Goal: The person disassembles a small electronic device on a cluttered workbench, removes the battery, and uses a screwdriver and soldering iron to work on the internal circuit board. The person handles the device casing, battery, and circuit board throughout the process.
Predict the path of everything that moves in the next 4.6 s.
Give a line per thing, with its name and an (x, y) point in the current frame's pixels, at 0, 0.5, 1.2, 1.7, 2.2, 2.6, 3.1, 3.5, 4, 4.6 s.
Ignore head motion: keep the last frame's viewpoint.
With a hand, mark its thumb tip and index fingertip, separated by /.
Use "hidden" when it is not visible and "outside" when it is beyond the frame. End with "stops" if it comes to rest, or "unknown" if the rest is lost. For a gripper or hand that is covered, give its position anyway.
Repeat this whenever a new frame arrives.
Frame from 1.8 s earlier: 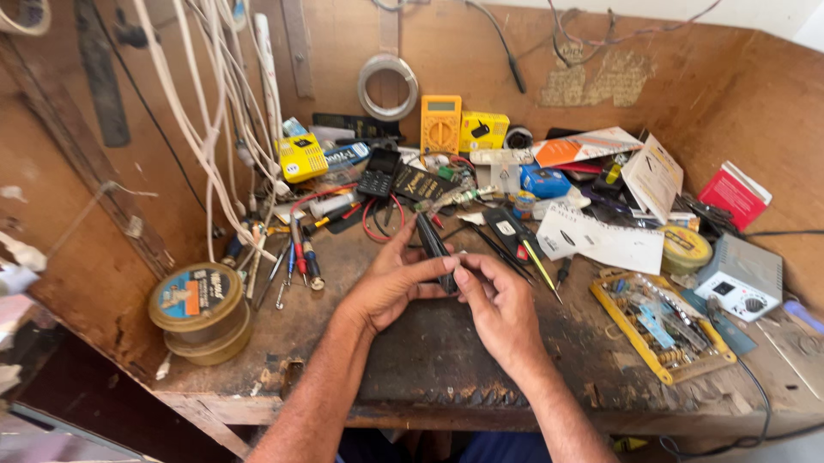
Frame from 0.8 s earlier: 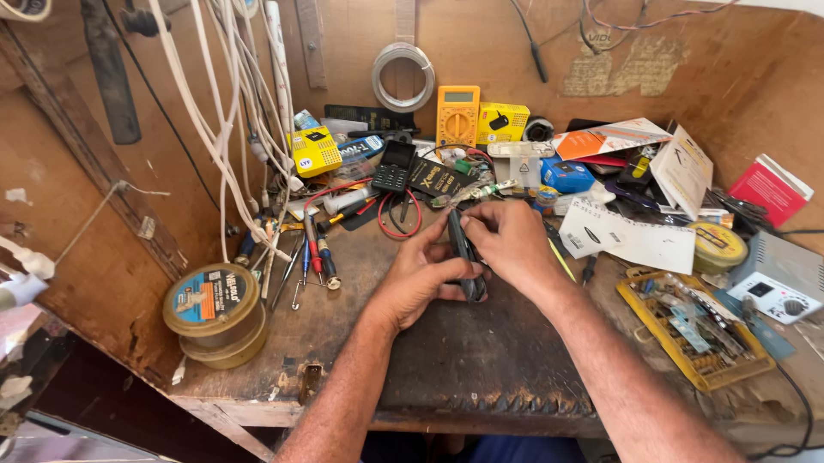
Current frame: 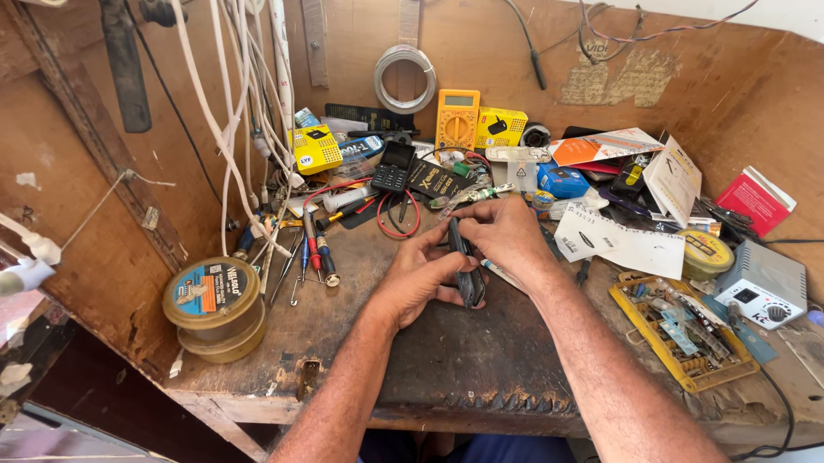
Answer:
black phone body with screen and circuit board: (463, 261) (465, 259) (458, 254) (445, 249) (447, 245) (442, 238) (451, 237) (441, 247) (440, 248) (449, 252)
black phone front cover with keypad: (467, 261) (469, 259) (462, 254) (448, 248) (450, 244) (445, 235) (453, 236) (443, 247) (445, 248) (453, 251)
left hand: (469, 261)/(471, 226) (469, 254)/(472, 221) (454, 249)/(445, 217) (436, 241)/(446, 224) (438, 238)/(447, 218) (433, 231)/(432, 206) (442, 224)/(439, 212) (448, 233)/(434, 205) (450, 238)/(438, 207) (456, 251)/(447, 208)
right hand: (462, 225)/(455, 218) (463, 221)/(454, 217) (484, 231)/(476, 225) (462, 274)/(463, 253) (464, 269)/(466, 250) (455, 272)/(471, 252) (470, 281)/(486, 235) (469, 280)/(466, 245) (470, 282)/(467, 248) (460, 233)/(451, 209)

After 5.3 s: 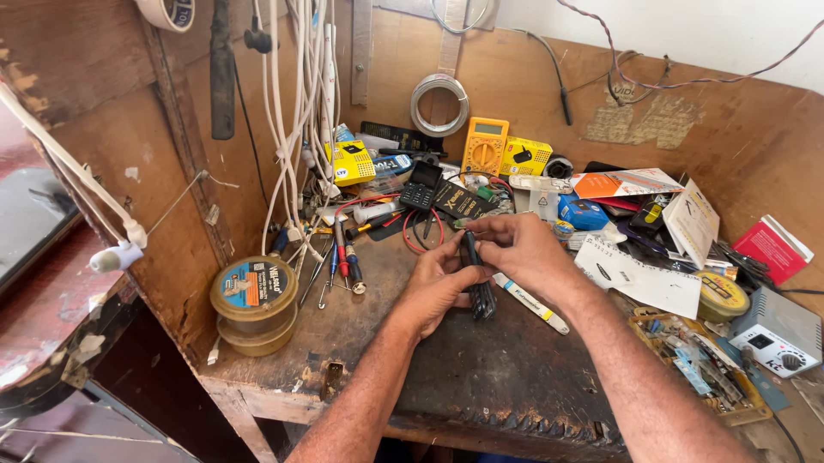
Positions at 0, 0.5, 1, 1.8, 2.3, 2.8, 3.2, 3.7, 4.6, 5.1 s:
flat white and blue pry tool: (530, 302) (530, 302) (530, 302) (530, 302) (525, 295) (536, 257) (501, 236) (497, 234) (495, 242) (520, 277)
left hand: (484, 272)/(479, 238) (482, 270)/(483, 247) (486, 269)/(484, 245) (487, 272)/(485, 248) (499, 269)/(473, 233) (501, 262)/(472, 219) (502, 265)/(474, 216) (502, 265)/(477, 218) (502, 268)/(475, 226) (494, 261)/(466, 221)
right hand: (479, 248)/(467, 230) (477, 245)/(474, 235) (478, 248)/(470, 234) (481, 245)/(474, 239) (516, 297)/(536, 278) (529, 258)/(527, 241) (498, 231)/(498, 231) (492, 230)/(499, 227) (489, 234)/(493, 244) (522, 268)/(524, 269)

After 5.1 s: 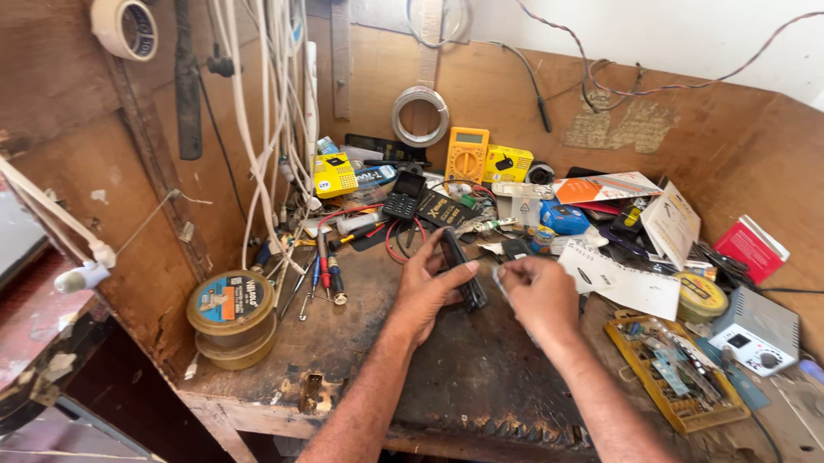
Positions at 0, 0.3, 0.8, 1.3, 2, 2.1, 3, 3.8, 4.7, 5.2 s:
black phone body with screen and circuit board: (462, 268) (461, 267) (460, 263) (479, 277) (489, 271) (487, 271) (470, 268) (465, 275) stops
black phone front cover with keypad: (466, 268) (465, 265) (458, 264) (460, 274) (405, 258) (394, 246) (382, 274) stops
flat white and blue pry tool: (501, 282) hidden hidden hidden hidden hidden hidden hidden hidden (511, 303)
left hand: (473, 267)/(448, 229) (470, 261)/(446, 226) (464, 260)/(440, 224) (476, 266)/(463, 242) (401, 249)/(402, 241) (392, 244)/(378, 228) (461, 279)/(460, 261) (465, 288)/(462, 260) stops
right hand: (503, 273)/(506, 273) (489, 278)/(488, 268) (488, 282)/(476, 263) (505, 274)/(482, 277) (528, 272)/(499, 279) (527, 273)/(501, 281) (508, 278)/(486, 281) (485, 280)/(479, 261) (486, 278)/(511, 251) (457, 293)/(474, 248)

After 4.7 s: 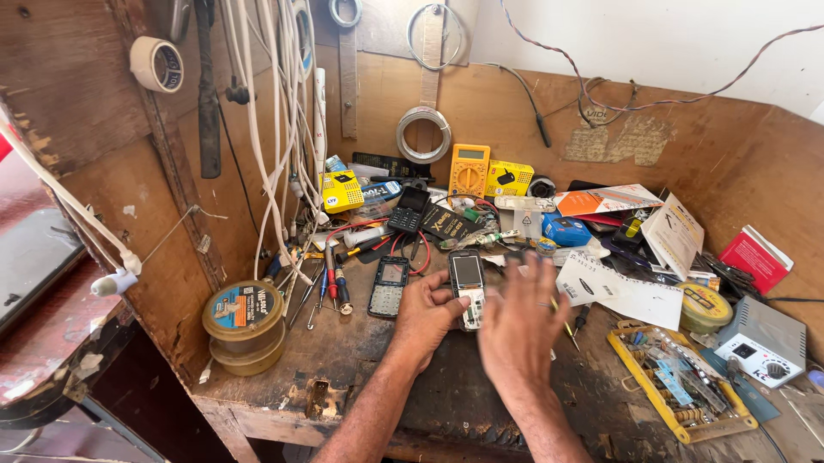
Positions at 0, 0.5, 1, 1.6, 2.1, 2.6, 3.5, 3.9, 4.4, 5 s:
yellow-green precision screwdriver: (561, 316) (561, 316) (561, 316) (561, 316) (561, 316) (561, 316) (551, 299) (544, 265) (537, 282) (533, 282)
left hand: (468, 301)/(461, 269) (468, 306)/(467, 271) (470, 301)/(469, 274) (459, 290)/(453, 269) (458, 289)/(455, 270) (463, 295)/(457, 279) (464, 290)/(458, 274) (461, 289)/(455, 271) stops
right hand: (490, 290)/(514, 263) (461, 304)/(476, 261) (468, 299)/(486, 264) (515, 293)/(513, 288) (483, 302)/(486, 308) (525, 302)/(532, 304) (555, 322)/(569, 295) (546, 275)/(542, 272) (515, 283)/(518, 277) (510, 285)/(513, 280)

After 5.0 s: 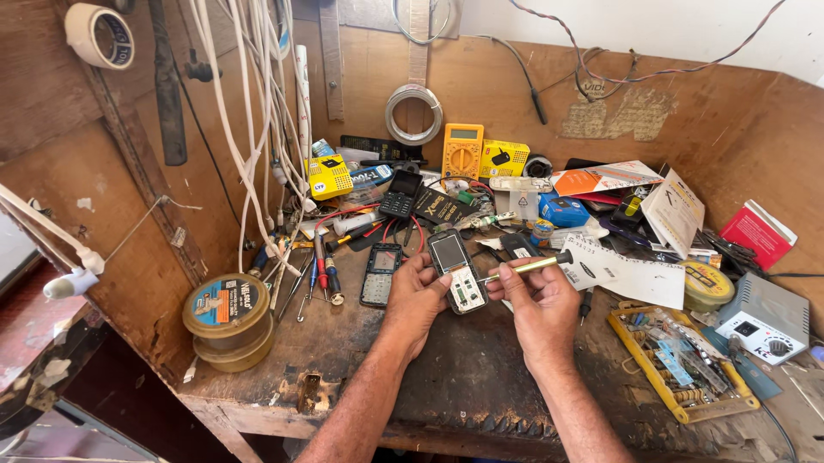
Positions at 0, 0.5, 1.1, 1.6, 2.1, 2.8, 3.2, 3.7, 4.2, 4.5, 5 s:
yellow-green precision screwdriver: (528, 266) (532, 269) (534, 270) (532, 270) (530, 269) (546, 269) (545, 269) (541, 269) (533, 267) (541, 264) (541, 265)
left hand: (449, 275)/(443, 252) (447, 273)/(445, 251) (448, 273)/(446, 252) (450, 272)/(452, 256) (447, 273)/(451, 260) (472, 278)/(447, 251) (473, 283)/(434, 245) (488, 285)/(457, 259) (491, 286)/(461, 258) (486, 291)/(458, 253) (484, 291)/(459, 249)
right hand: (505, 270)/(508, 264) (511, 269)/(510, 269) (515, 268)/(510, 272) (514, 269)/(509, 270) (506, 270)/(506, 268) (510, 265)/(512, 264) (513, 265)/(511, 258) (512, 264)/(512, 257) (505, 264)/(505, 257) (518, 259)/(510, 255) (526, 257)/(513, 256)

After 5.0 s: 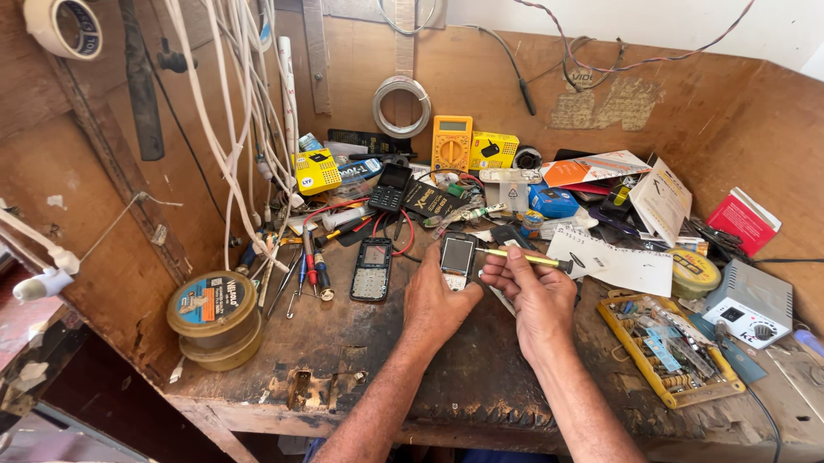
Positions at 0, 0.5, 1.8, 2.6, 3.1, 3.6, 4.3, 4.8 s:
left hand: (474, 286)/(448, 244) (477, 289)/(457, 246) (476, 292)/(459, 255) (478, 293)/(462, 256) (479, 292)/(460, 254) (476, 280)/(448, 253) (416, 239)/(424, 214) (445, 241)/(442, 211)
right hand: (515, 251)/(502, 251) (520, 252)/(504, 254) (519, 252)/(507, 254) (522, 254)/(506, 257) (521, 255)/(507, 258) (529, 254)/(518, 257) (507, 259)/(500, 256) (495, 265)/(491, 260)

